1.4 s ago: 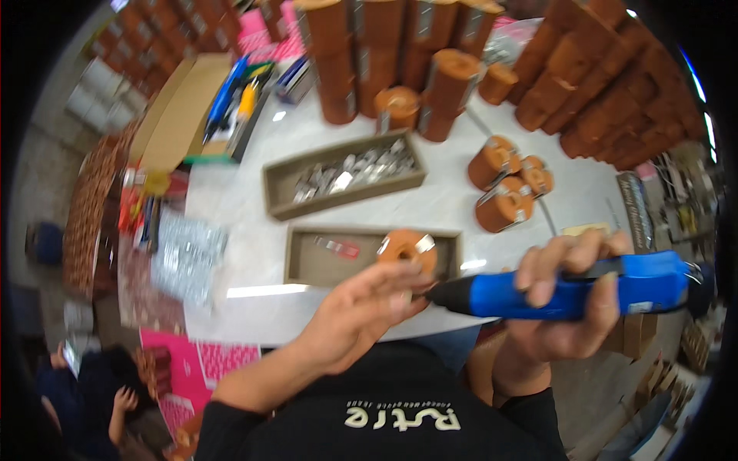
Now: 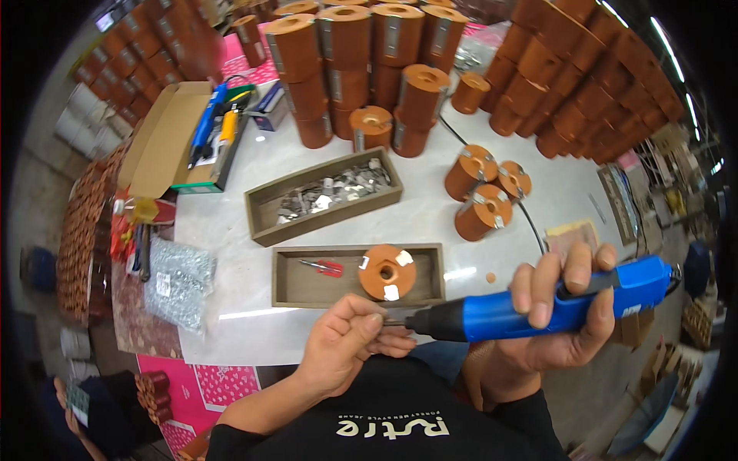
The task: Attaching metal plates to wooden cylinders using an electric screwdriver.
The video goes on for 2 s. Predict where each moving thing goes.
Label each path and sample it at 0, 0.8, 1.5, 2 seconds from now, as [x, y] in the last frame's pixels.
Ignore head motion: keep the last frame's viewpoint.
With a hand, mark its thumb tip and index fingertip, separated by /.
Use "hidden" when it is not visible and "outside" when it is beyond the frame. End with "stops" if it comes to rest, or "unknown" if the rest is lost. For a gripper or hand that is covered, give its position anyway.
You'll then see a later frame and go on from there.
blue electric screwdriver: [542, 309] [532, 290] [541, 292] [543, 289]
left hand: [372, 316]/[380, 314] [404, 323]/[384, 277] [389, 308]/[392, 288] [385, 303]/[391, 295]
right hand: [609, 299]/[605, 252] [619, 265]/[610, 234] [610, 276]/[604, 245] [603, 273]/[602, 244]

